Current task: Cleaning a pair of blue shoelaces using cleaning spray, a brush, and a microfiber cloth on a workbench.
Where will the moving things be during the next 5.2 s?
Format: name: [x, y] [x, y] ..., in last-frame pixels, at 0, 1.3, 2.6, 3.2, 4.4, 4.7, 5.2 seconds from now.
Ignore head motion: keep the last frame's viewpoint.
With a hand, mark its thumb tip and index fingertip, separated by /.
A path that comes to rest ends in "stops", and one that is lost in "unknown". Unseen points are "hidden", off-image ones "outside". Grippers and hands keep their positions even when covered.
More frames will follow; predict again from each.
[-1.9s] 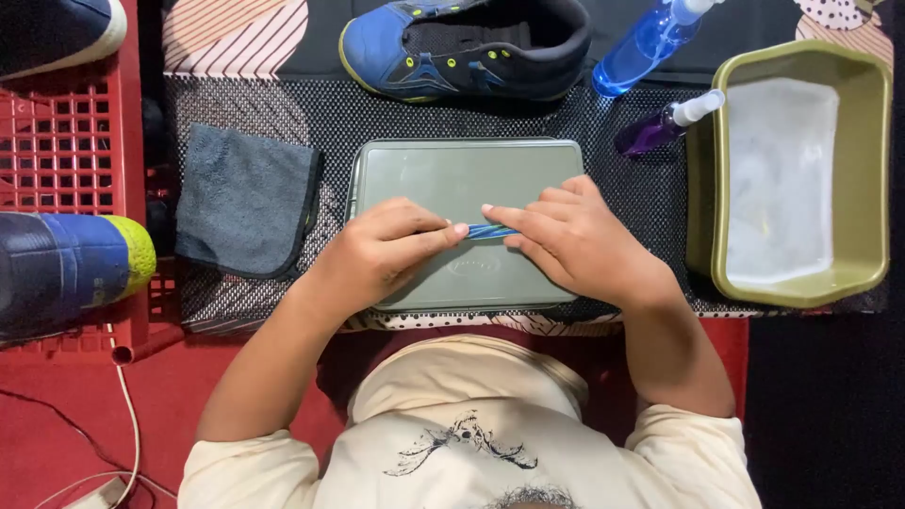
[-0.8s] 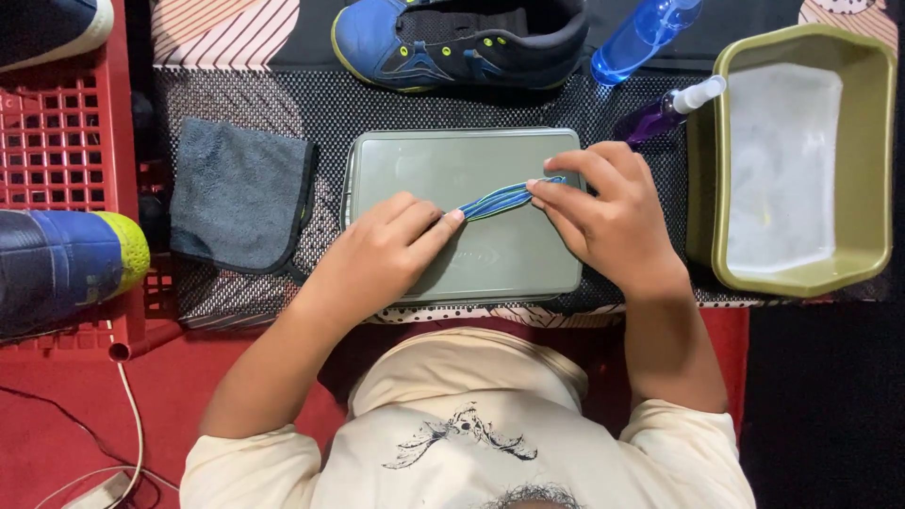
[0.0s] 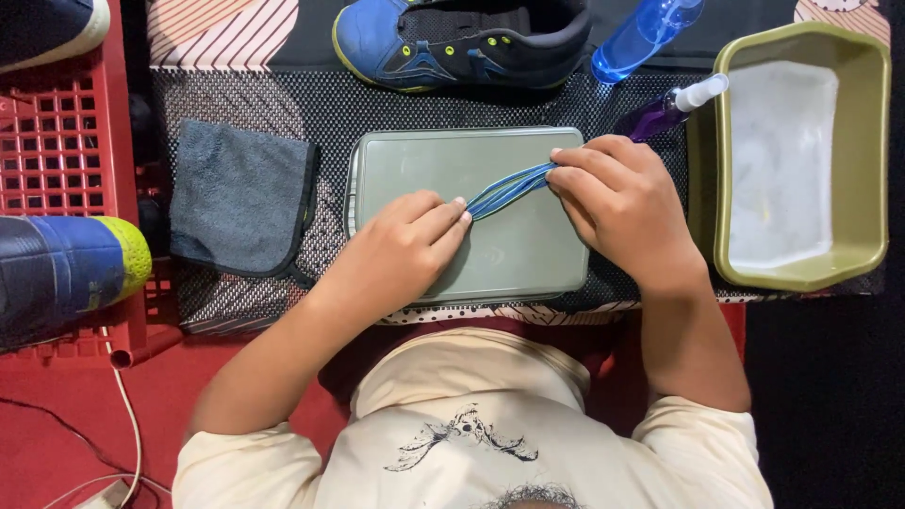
blue spray bottle: [645, 33] [689, 13] [651, 292] [620, 294] [634, 286] [732, 258] [680, 132]
left hand: [452, 229]/[462, 221] [463, 225]/[468, 219] [463, 227]/[476, 216] [468, 229]/[476, 221] [463, 223]/[473, 192] [463, 226]/[470, 203] [467, 226]/[470, 218]
right hand: [560, 173]/[555, 177] [692, 16]/outside [623, 280]/[614, 249] [583, 284]/[584, 260] [599, 266]/[600, 248] [753, 242]/[731, 172] unknown

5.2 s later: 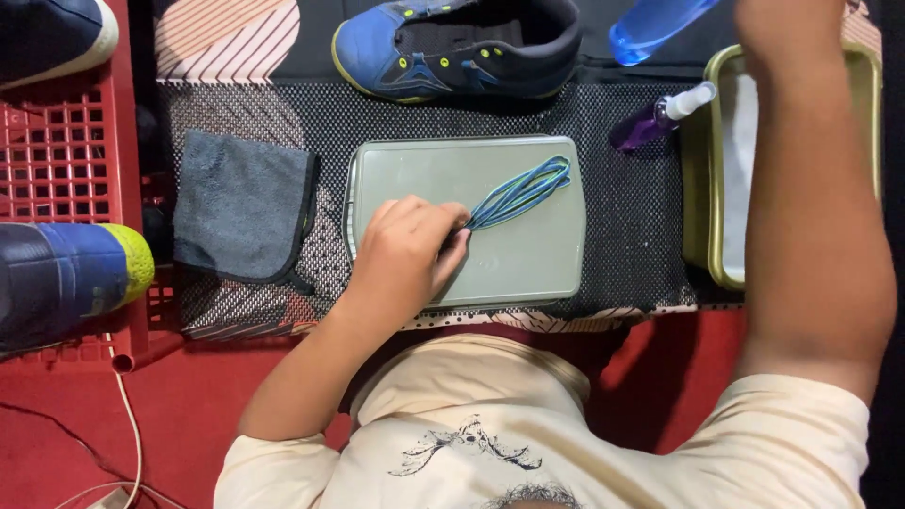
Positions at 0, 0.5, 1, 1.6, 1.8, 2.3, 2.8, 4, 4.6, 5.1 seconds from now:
blue spray bottle: [665, 140] [620, 37] stops
white scrub brush: hidden hidden hidden [740, 175] [746, 172] [786, 157] [756, 161] [739, 184] [805, 141] [734, 177]

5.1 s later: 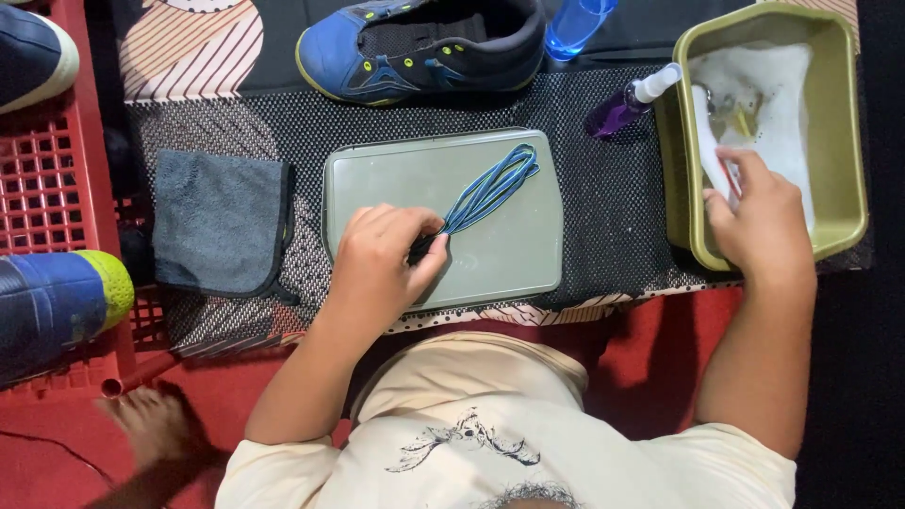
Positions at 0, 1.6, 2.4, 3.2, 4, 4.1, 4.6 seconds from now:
white scrub brush: [713, 153] [881, 100] [819, 104] [856, 133] [827, 110] [858, 121] [832, 115]
right hand: [715, 192]/[722, 154] [857, 162]/[898, 118] [793, 165]/[819, 140] [811, 164]/[850, 139] [813, 163]/[830, 141] [831, 165]/[858, 146] [819, 163]/[839, 142]

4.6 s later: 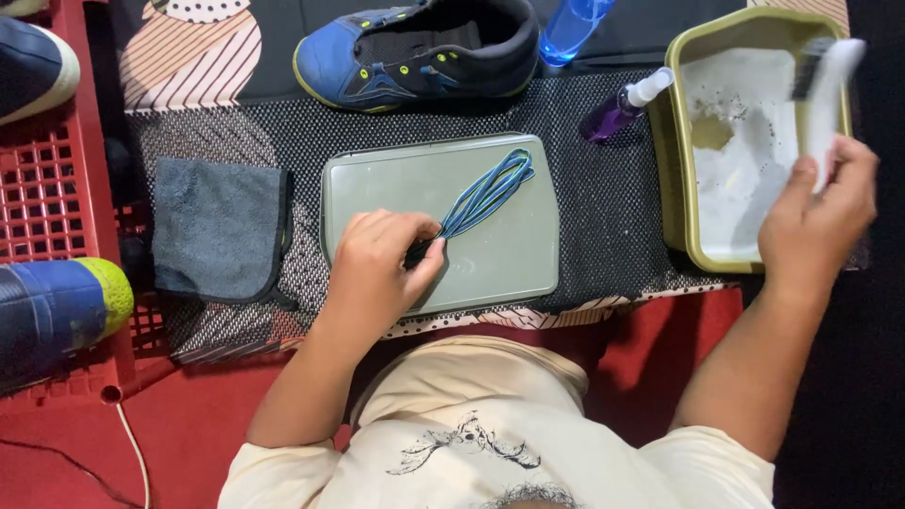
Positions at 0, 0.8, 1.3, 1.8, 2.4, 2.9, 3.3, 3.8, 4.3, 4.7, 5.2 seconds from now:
blue shoelaces: [485, 195] [485, 195] [483, 194] [484, 214] [483, 198] [483, 196] [481, 196] [477, 192] [476, 186] [469, 199] [467, 198]
white scrub brush: [822, 116] [831, 109] [837, 102] [831, 106] [774, 128] [830, 107] [591, 214] [498, 224] [492, 221] [521, 195] [527, 182]
left hand: [437, 241]/[434, 237] [437, 241]/[434, 235] [436, 241]/[433, 232] [439, 268]/[443, 260] [440, 252]/[443, 244] [439, 251]/[442, 241] [440, 250]/[443, 240] [438, 246]/[439, 253] stops
right hand: [810, 164]/[830, 143] [819, 160]/[843, 132] [817, 162]/[839, 134] [812, 165]/[842, 138] [777, 168]/[788, 149] [812, 173]/[830, 147] [618, 256]/[615, 228] [534, 262]/[518, 243] [533, 255]/[517, 234] [565, 238]/[528, 210] [565, 226]/[536, 198]

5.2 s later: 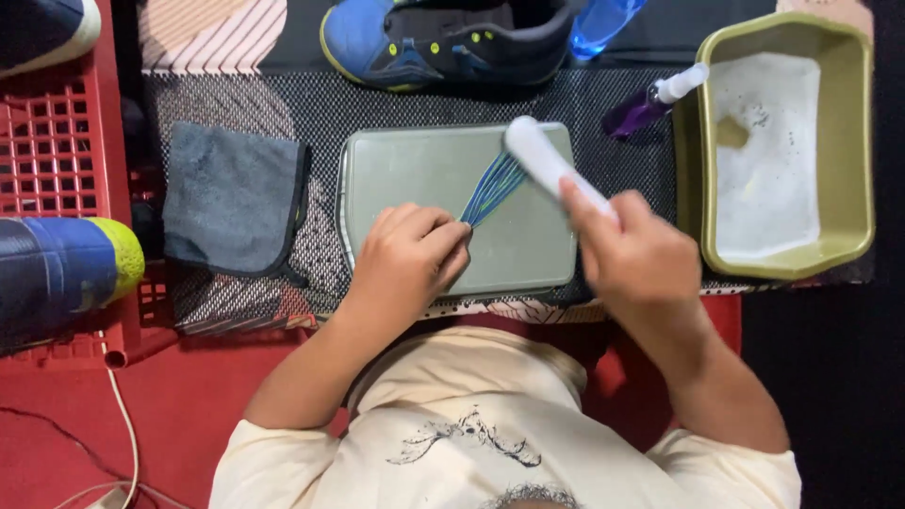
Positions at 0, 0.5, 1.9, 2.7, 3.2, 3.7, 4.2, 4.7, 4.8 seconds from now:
white scrub brush: [557, 173] [550, 165] [561, 161] [566, 158] [530, 191] [532, 202] [572, 163] [556, 164] [549, 179]
right hand: [592, 219]/[565, 189] [580, 210]/[562, 179] [591, 206]/[566, 168] [589, 208]/[574, 169] [567, 230]/[537, 202] [574, 251]/[548, 232] [595, 210]/[576, 172] [583, 210]/[568, 185] [588, 230]/[555, 198]

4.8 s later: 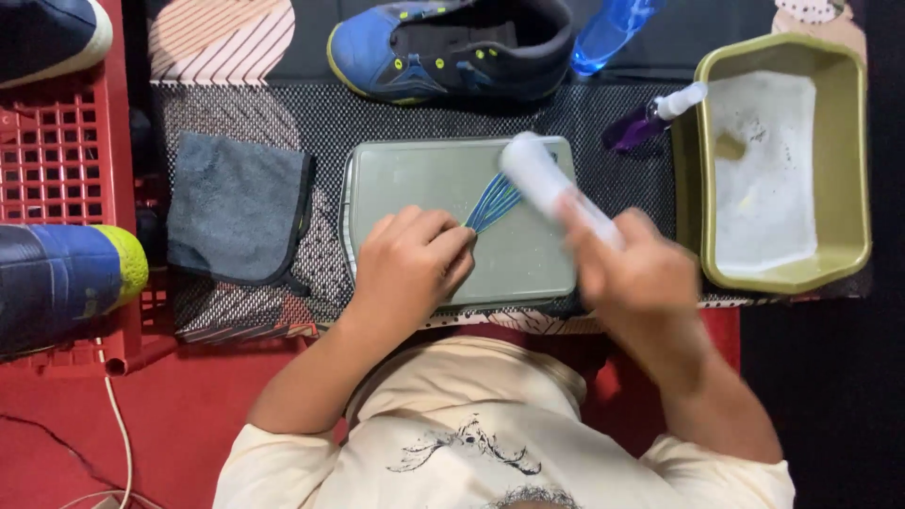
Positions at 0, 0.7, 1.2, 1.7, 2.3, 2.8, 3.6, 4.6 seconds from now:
blue shoelaces: [499, 195] [497, 195] [512, 180] [505, 190] [507, 183] [516, 175] [503, 190] [498, 184]
white scrub brush: [554, 192] [551, 189] [520, 228] [534, 210] [586, 156] [530, 218] [546, 191] [551, 214]
right hand: [591, 244]/[559, 212] [597, 226]/[554, 193] [558, 268]/[530, 242] [569, 261]/[537, 236] [605, 212]/[593, 175] [573, 247]/[557, 223] [568, 241]/[555, 208] [576, 261]/[558, 237]

